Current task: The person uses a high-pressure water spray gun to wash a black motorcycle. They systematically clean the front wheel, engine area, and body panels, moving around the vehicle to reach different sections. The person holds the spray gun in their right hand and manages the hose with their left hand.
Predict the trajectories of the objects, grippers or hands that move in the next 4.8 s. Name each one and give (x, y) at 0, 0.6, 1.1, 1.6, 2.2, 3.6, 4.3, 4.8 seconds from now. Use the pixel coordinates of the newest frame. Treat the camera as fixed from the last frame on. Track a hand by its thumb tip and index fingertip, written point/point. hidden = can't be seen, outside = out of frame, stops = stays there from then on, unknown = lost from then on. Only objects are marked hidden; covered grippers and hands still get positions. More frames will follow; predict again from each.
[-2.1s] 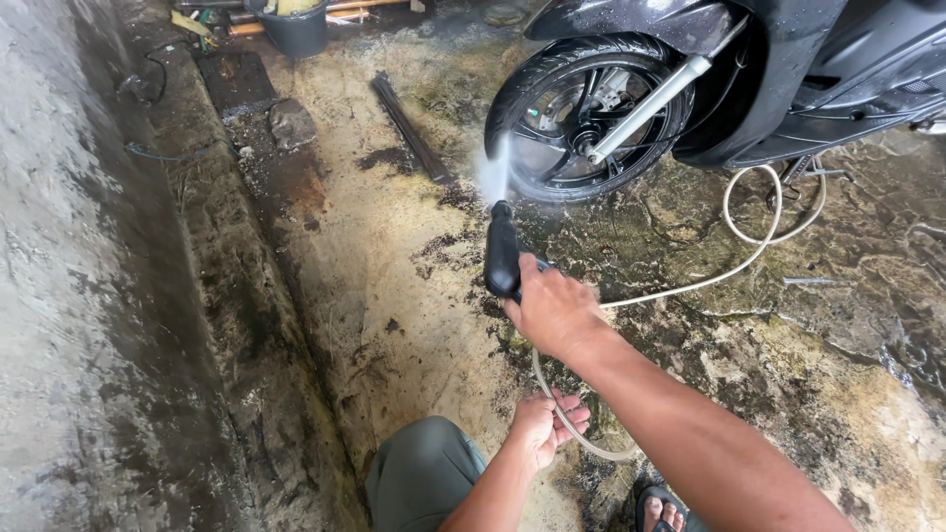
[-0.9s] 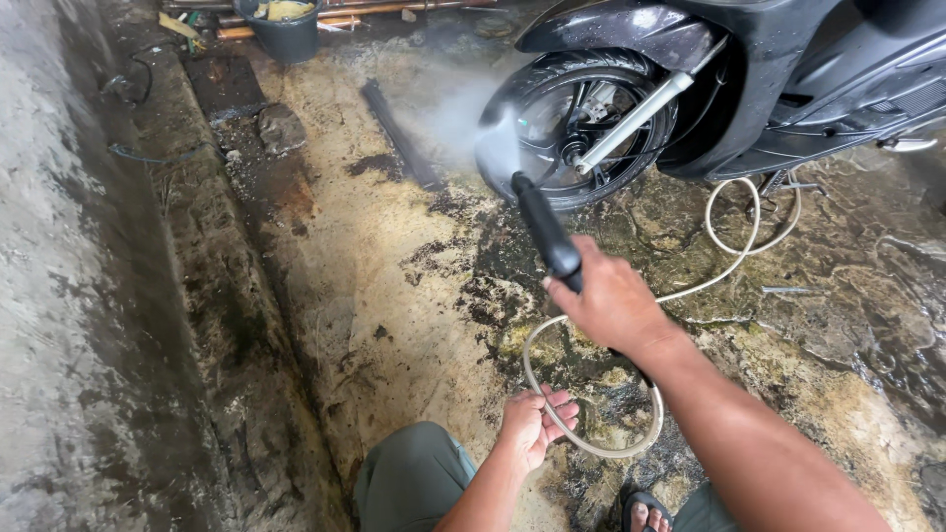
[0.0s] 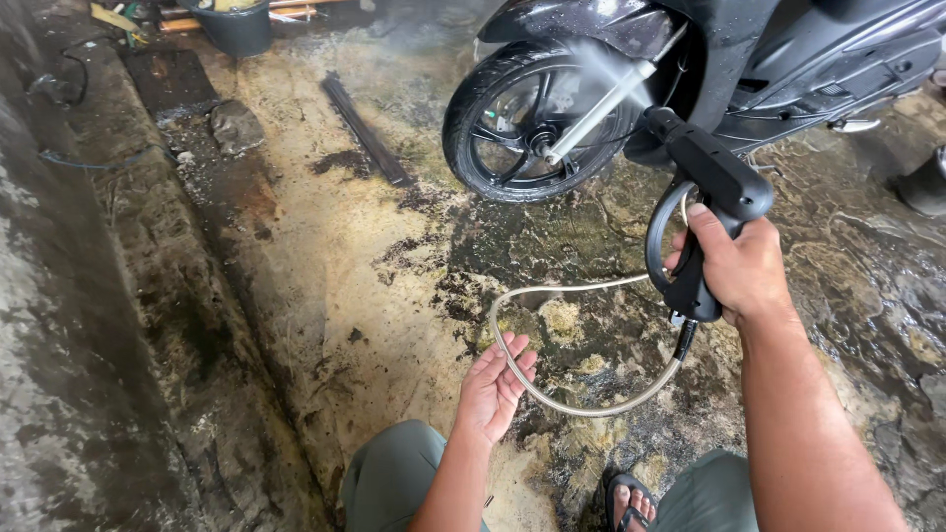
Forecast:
black pressure spray gun: (718, 180) (569, 228) (621, 216) (567, 162) (630, 170) (731, 228) (714, 252) (712, 259)
long white water hose: (508, 359) (509, 397) (513, 391) (517, 369) (509, 368) (486, 336) (475, 272) (481, 260)
left hand: (504, 353)/(513, 336) (507, 395)/(515, 378) (509, 381)/(516, 368) (513, 357)/(515, 348) (511, 354)/(513, 349) (479, 327)/(487, 315) (473, 247)/(485, 236) (482, 236)/(494, 225)
right hand: (691, 206)/(685, 231) (557, 261)/(563, 256) (592, 253)/(615, 247) (547, 199)/(577, 180) (603, 194)/(623, 193) (708, 246)/(695, 262) (689, 267)/(676, 273) (687, 267)/(677, 275)

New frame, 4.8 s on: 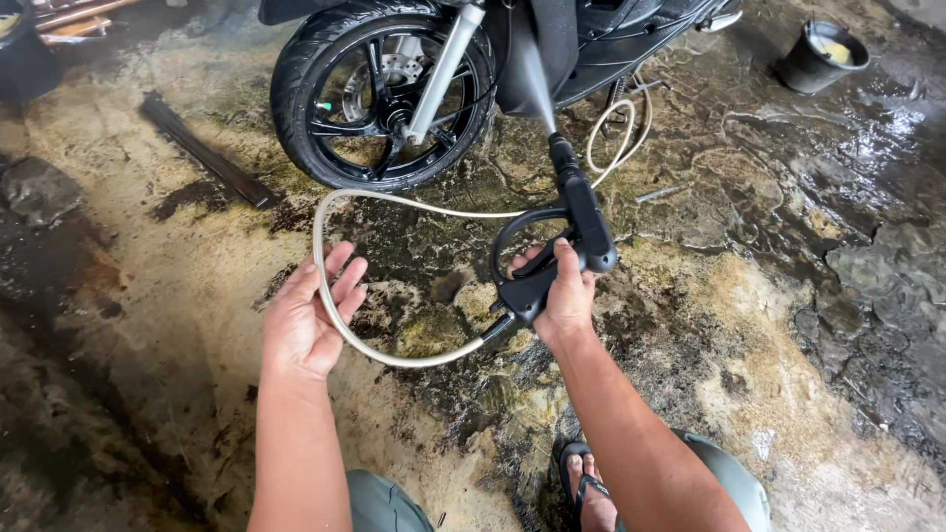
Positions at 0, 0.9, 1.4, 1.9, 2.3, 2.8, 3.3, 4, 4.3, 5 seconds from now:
black pressure spray gun: (579, 222) (572, 226) (570, 222) (569, 223) (563, 221) (564, 222) (562, 230) (567, 226) (565, 230) (547, 232)
long white water hose: (325, 294) (329, 292) (329, 288) (326, 289) (319, 288) (320, 283) (319, 295) (313, 293) (309, 288) (298, 299)
left hand: (317, 267)/(331, 249) (318, 261)/(333, 245) (322, 261)/(333, 244) (322, 263)/(335, 253) (316, 265)/(327, 255) (317, 262)/(328, 253) (309, 269)/(323, 253) (306, 262)/(320, 255) (302, 262)/(316, 254) (290, 268)/(306, 255)
right hand: (557, 238)/(551, 247) (551, 243)/(546, 249) (548, 237)/(542, 248) (548, 240)/(540, 246) (543, 239)/(535, 246) (544, 239)/(536, 245) (541, 244)/(532, 249) (540, 244)/(531, 252) (540, 247)/(527, 254) (525, 246)/(511, 257)

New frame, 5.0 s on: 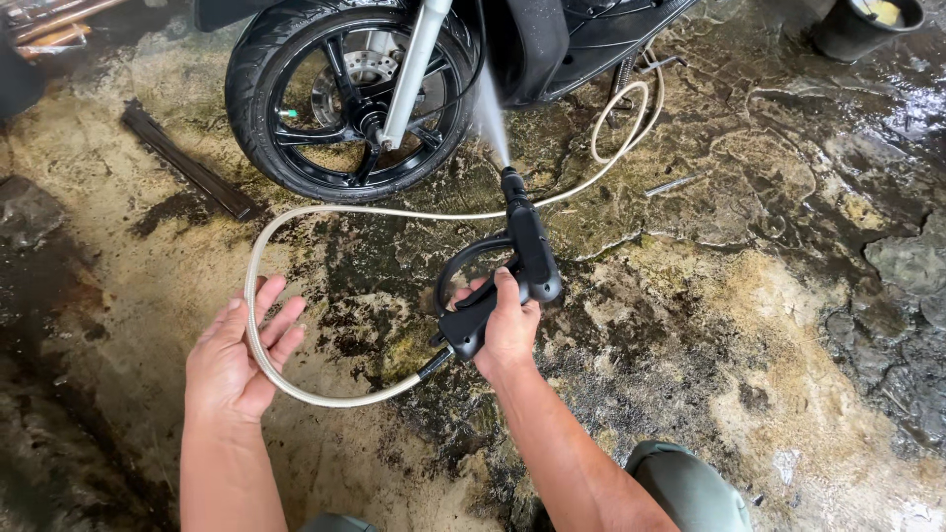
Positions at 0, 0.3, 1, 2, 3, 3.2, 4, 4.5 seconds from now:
black pressure spray gun: (526, 251) (535, 241) (533, 240) (640, 180) outside outside outside outside
long white water hose: (253, 334) (256, 336) (271, 351) (449, 404) outside outside outside outside
left hand: (241, 302)/(262, 285) (244, 308)/(266, 290) (257, 328)/(278, 306) (434, 393)/(467, 373) outside outside outside outside
right hand: (501, 269)/(486, 280) (506, 262)/(497, 265) (507, 261)/(501, 263) (633, 206)/(622, 219) outside outside outside outside

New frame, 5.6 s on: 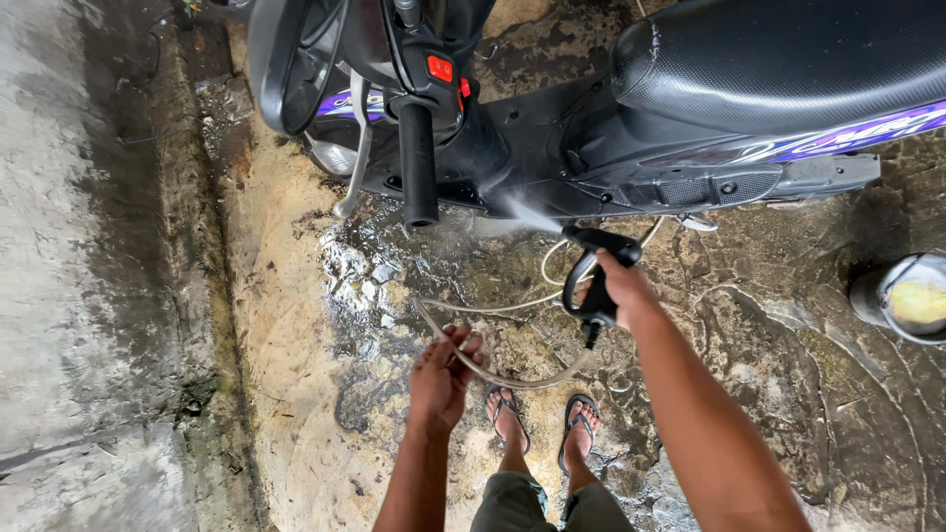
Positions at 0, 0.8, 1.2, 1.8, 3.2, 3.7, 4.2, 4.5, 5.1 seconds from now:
black pressure spray gun: (609, 251) (630, 288) (608, 256) (591, 196) (547, 139) (543, 144) (565, 136) (591, 152) (590, 250)
long white water hose: (455, 352) (425, 362) (410, 347) (420, 342) (509, 292) (516, 295) (497, 286) (482, 278) (502, 417)
left hand: (446, 343)/(456, 333) (407, 346)/(421, 336) (393, 336)/(408, 323) (404, 336)/(416, 323) (502, 288)/(500, 285) (509, 288)/(509, 286) (489, 278)/(492, 273) (472, 271)/(475, 261) (503, 408)/(498, 399)
right hand: (599, 256)/(599, 273) (606, 286)/(612, 309) (595, 260)/(602, 278) (579, 197)/(583, 215) (539, 158)/(548, 154) (540, 158)/(548, 158) (559, 146)/(560, 157) (591, 161)/(590, 177) (577, 277)/(588, 274)

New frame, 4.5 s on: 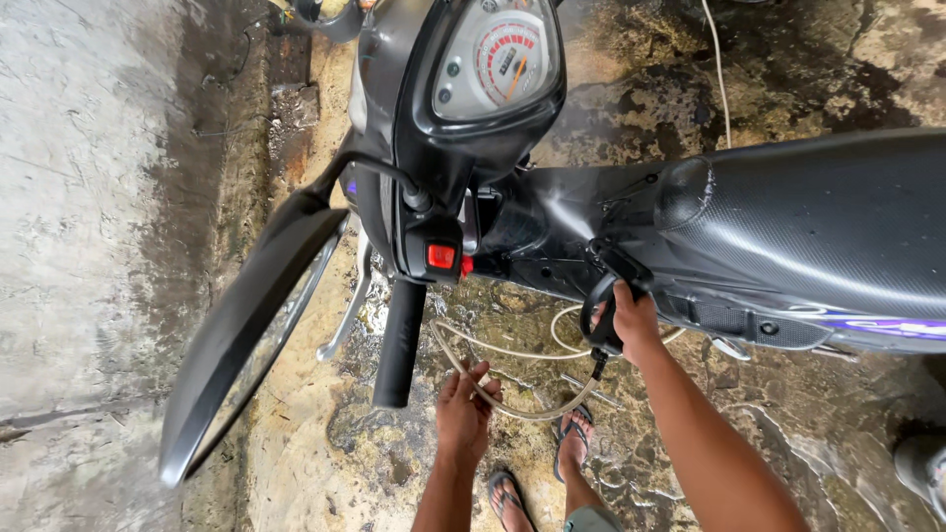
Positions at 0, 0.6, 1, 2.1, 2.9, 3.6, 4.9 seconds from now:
black pressure spray gun: (618, 272) (587, 390) (508, 511) outside outside (476, 515) outside
long white water hose: (473, 384) (466, 523) outside outside outside outside outside
left hand: (464, 377)/(471, 363) (468, 516)/(468, 499) outside outside outside outside outside
right hand: (616, 281)/(611, 296) (567, 417)/(582, 410) outside/(510, 521) outside outside outside/(482, 523) outside

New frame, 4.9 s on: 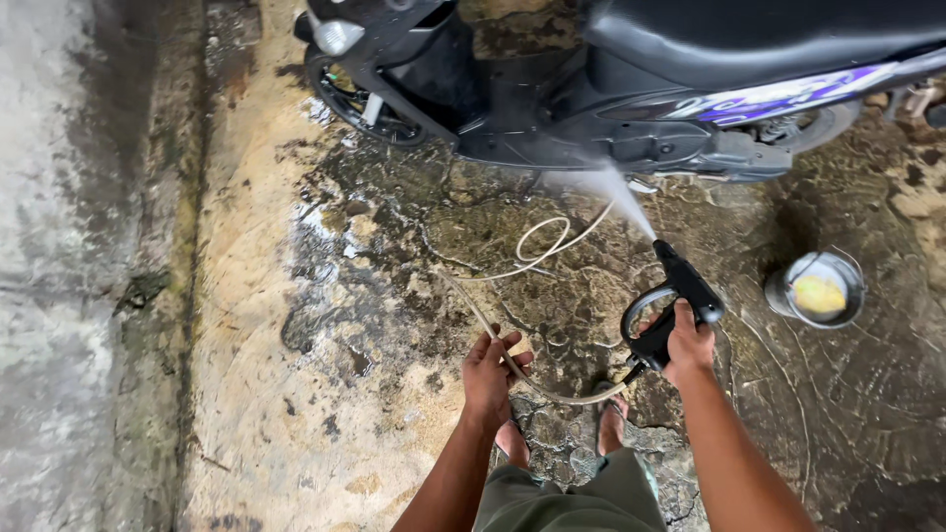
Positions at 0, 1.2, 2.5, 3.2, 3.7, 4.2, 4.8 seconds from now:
black pressure spray gun: (683, 288) outside outside outside outside outside outside
long white water hose: (503, 352) (715, 335) (895, 320) (865, 290) (867, 276) (871, 278) (891, 279)
left hand: (496, 340)/(498, 329) (705, 332)/(706, 329) (896, 313)/(860, 307) (865, 283)/(842, 282) (869, 264)/(830, 270) (873, 267)/(834, 271) (890, 270)/(867, 268)
right hand: (672, 287)/(670, 307) outside outside outside outside outside outside

